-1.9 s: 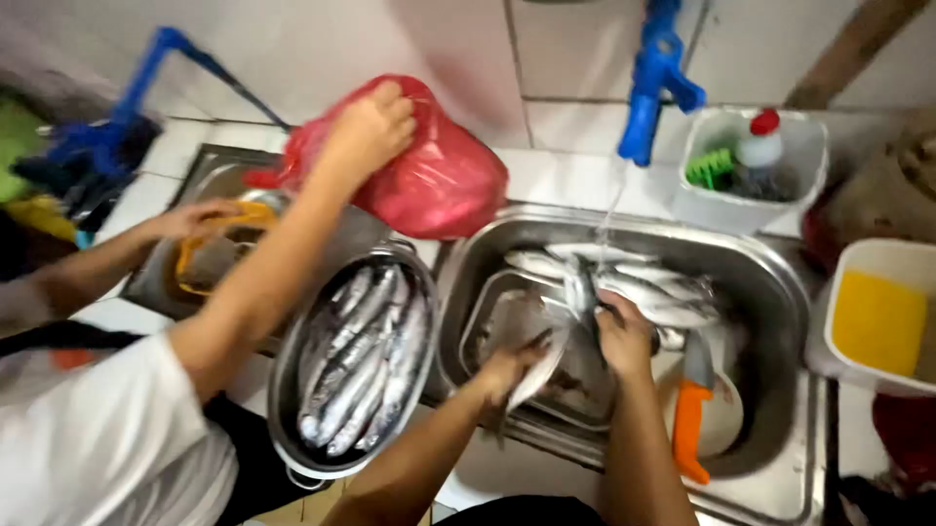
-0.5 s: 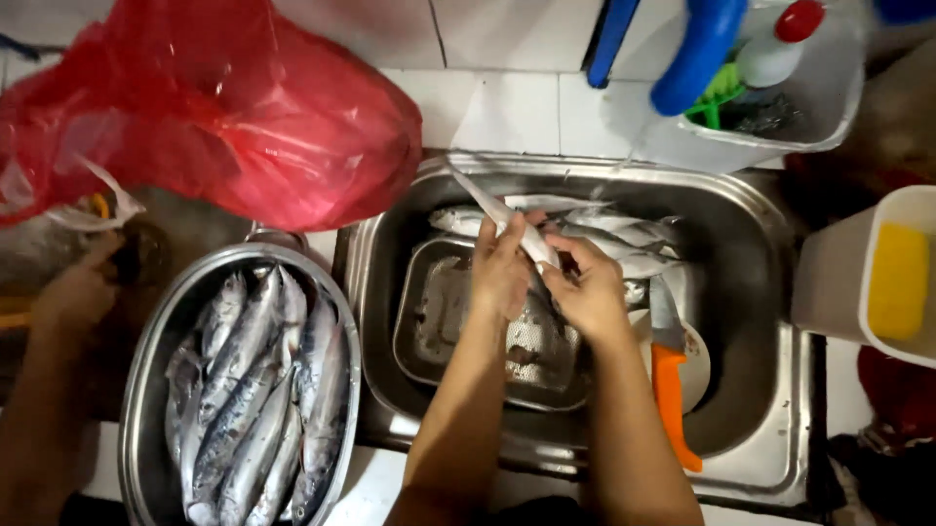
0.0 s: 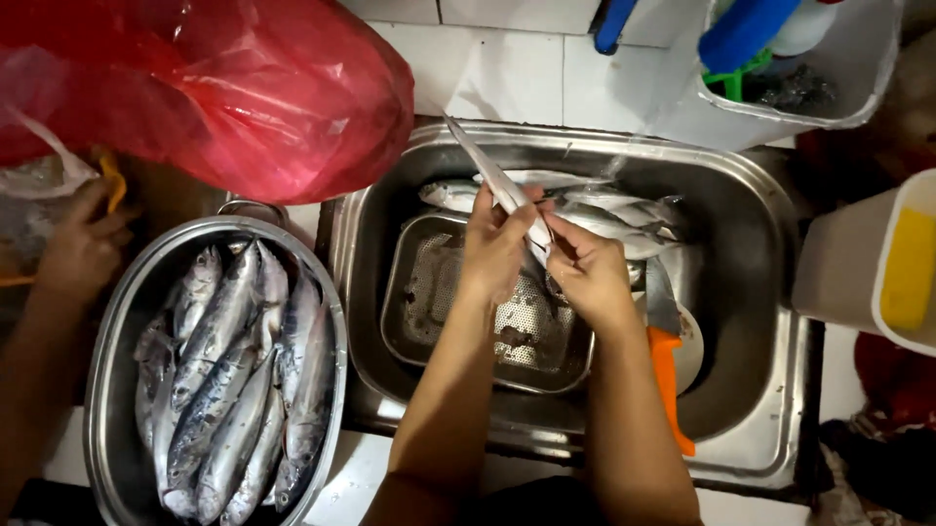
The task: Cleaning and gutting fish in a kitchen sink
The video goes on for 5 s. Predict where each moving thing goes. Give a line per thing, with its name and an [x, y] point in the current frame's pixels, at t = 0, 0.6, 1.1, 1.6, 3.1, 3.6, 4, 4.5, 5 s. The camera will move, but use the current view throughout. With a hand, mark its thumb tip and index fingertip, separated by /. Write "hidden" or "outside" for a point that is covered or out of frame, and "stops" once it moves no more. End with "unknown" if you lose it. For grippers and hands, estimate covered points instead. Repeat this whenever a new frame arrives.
silver fish with pale belly: [512, 200] [507, 199] [484, 214] [502, 209] [581, 221] [588, 219] [588, 222] [585, 224] [595, 215]
left hand: [536, 205]/[500, 175] [509, 193]/[508, 169] [475, 211]/[464, 186] [480, 195]/[481, 179] [562, 248]/[569, 198] [573, 243]/[575, 197] [567, 251]/[576, 203] [558, 252]/[572, 205] [582, 247]/[586, 218]
right hand: [555, 255]/[549, 224] [551, 243]/[544, 221] [523, 259]/[517, 239] [542, 247]/[547, 216] [595, 238]/[596, 213] [597, 236]/[609, 203] [594, 236]/[600, 208] [563, 241]/[596, 214] [582, 222]/[610, 217]

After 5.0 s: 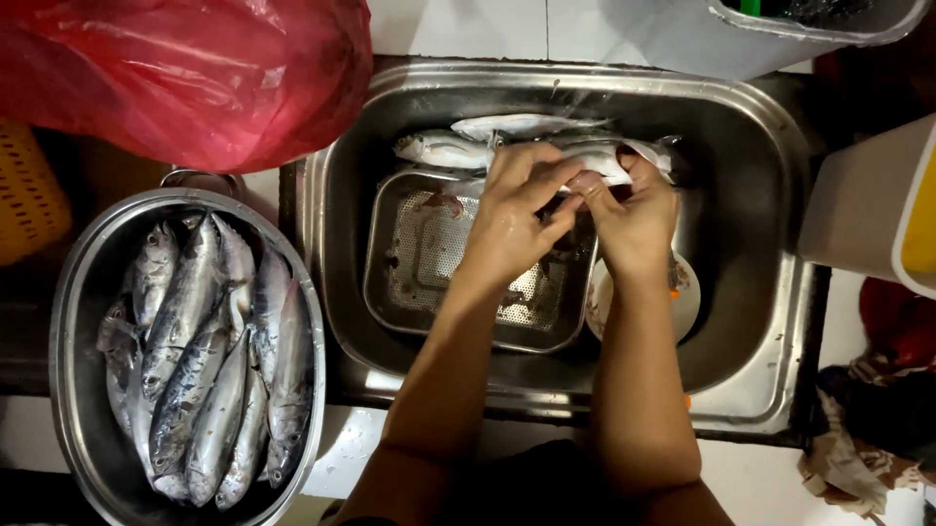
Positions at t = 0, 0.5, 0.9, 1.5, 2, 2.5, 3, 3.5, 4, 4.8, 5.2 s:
silver fish with pale belly: [588, 162] [587, 167] [580, 167] [578, 163] [597, 154] [576, 161] [589, 148] [585, 143] [587, 147] [586, 152] [588, 168]
left hand: [574, 200]/[579, 167] [560, 193]/[569, 173] [557, 182]/[558, 182] [539, 170]/[545, 168] [583, 261]/[550, 271] [556, 184]/[560, 171] [545, 177]/[551, 146] [556, 172]/[554, 140] [549, 166]/[553, 157] [546, 165]/[555, 162] [533, 157]/[534, 171]
right hand: [574, 170]/[605, 163] [566, 183]/[600, 167] [583, 191]/[585, 165] [591, 181]/[593, 161] [619, 173]/[633, 152] [592, 173]/[594, 160] [603, 168]/[612, 157] [601, 175]/[623, 144] [598, 172]/[607, 148] [601, 174]/[620, 146] [603, 185]/[619, 161]

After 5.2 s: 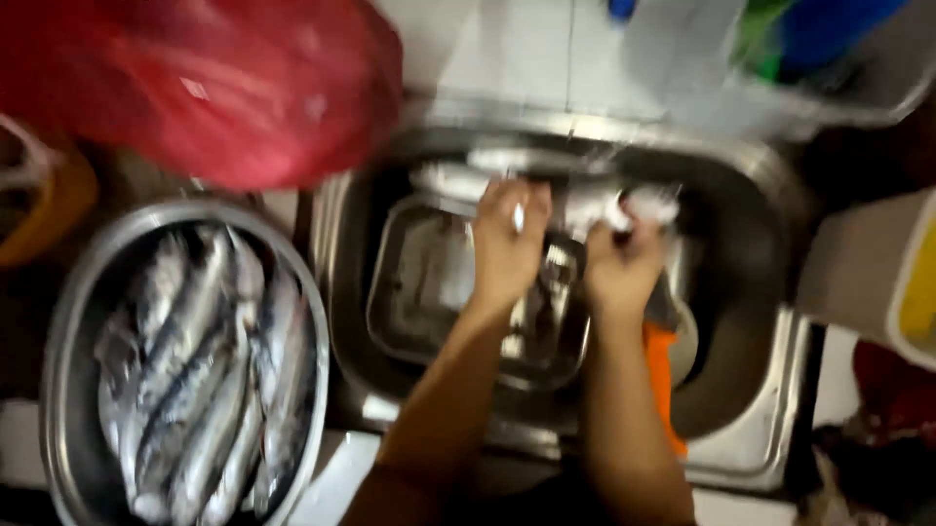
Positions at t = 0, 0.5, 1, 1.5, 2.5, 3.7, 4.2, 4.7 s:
silver fish with pale belly: [592, 207] [579, 197] [561, 187] [564, 178] [557, 179] [566, 199] [552, 185] [564, 167]
left hand: [542, 194]/[541, 207] [574, 221]/[562, 183] [567, 211]/[542, 180] [555, 193]/[544, 168] [549, 190]/[534, 167] [544, 185]/[547, 181] [522, 182]/[530, 179] [570, 202]/[541, 155]
right hand: [605, 224]/[621, 203] [586, 209]/[599, 199] [591, 215]/[627, 175] [585, 210]/[577, 206] [588, 213]/[582, 195] [553, 240]/[565, 236] [570, 226]/[584, 232] [588, 212]/[594, 185]

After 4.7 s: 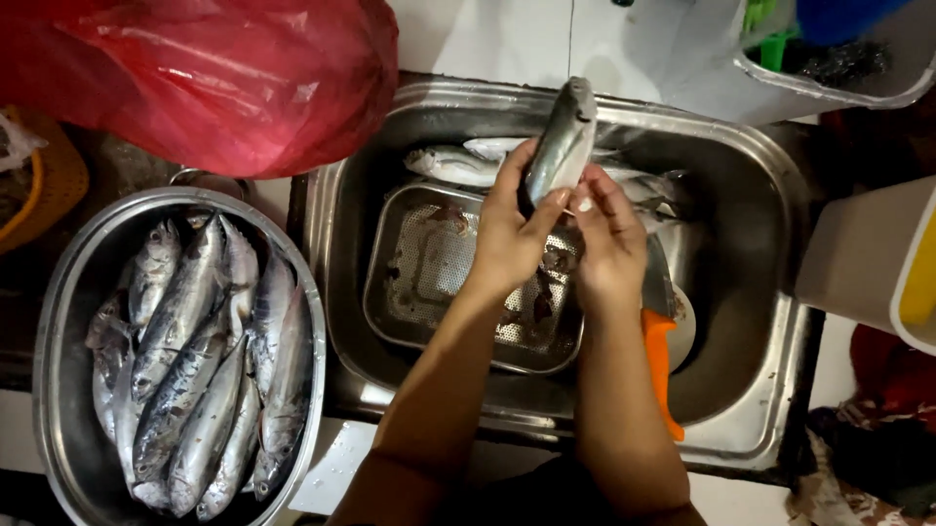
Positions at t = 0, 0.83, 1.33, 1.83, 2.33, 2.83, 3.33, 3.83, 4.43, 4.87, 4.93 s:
silver fish with pale belly: [559, 153] [602, 169] [550, 212] [544, 204] [543, 179] [551, 183] [547, 176] [527, 180] [491, 184] [232, 290] [232, 290]
left hand: [564, 190]/[534, 141] [559, 189]/[566, 166] outside unknown
right hand: [583, 200]/[589, 173] [569, 197]/[587, 169] [549, 200]/[557, 187] [545, 197]/[552, 168] [571, 190]/[558, 188] [579, 195]/[577, 182] [598, 188]/[597, 187] [598, 188]/[575, 202] [574, 190]/[562, 202] [587, 191]/[570, 173] [592, 194]/[578, 165]

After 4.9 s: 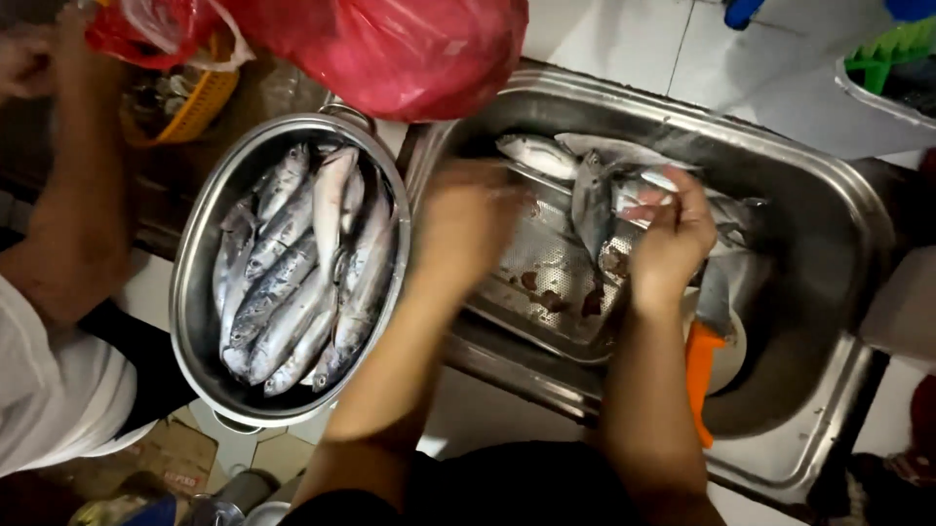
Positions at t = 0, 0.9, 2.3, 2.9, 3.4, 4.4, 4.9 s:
silver fish with dark back: [591, 205] [611, 181] [590, 178] [589, 176] [579, 171] [649, 191] [624, 198]
left hand: [516, 193]/[492, 178] [631, 173]/[603, 159] [583, 157]/[587, 143] [568, 159]/[558, 139] [557, 157]/[542, 142] [601, 183]/[598, 209] [602, 168]/[605, 183]
right hand: [668, 203]/[661, 174] [630, 201]/[652, 172] [605, 229]/[625, 186] [644, 213]/[646, 184] [612, 203]/[616, 185] [644, 210]/[666, 196] [630, 217]/[641, 195]

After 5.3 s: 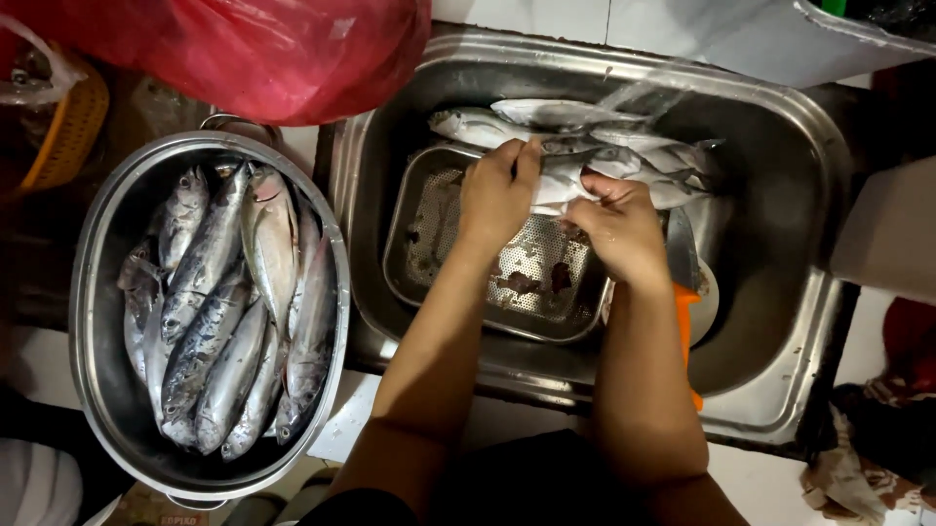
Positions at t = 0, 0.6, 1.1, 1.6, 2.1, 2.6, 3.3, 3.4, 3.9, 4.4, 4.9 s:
silver fish with dark back: [559, 183] [563, 196] [562, 180] [563, 189] [585, 170] [610, 157] [604, 153] stops
left hand: [534, 145]/[536, 166] [549, 147]/[549, 174] [530, 139]/[534, 167] [537, 141]/[537, 173] [549, 142]/[556, 129] [591, 182]/[600, 161] [576, 164]/[584, 152] [574, 164]/[580, 150] [545, 148]/[550, 131] [576, 172]/[581, 108] [571, 176]/[560, 171]
right hand: [569, 207]/[561, 192] [569, 219]/[563, 205] [581, 206]/[584, 179] [557, 240]/[553, 230] [588, 204]/[584, 207] [602, 178]/[593, 189] [601, 175]/[592, 188] [599, 174]/[593, 188] [605, 168]/[599, 175] [602, 172]/[591, 174] [604, 172]/[616, 152]

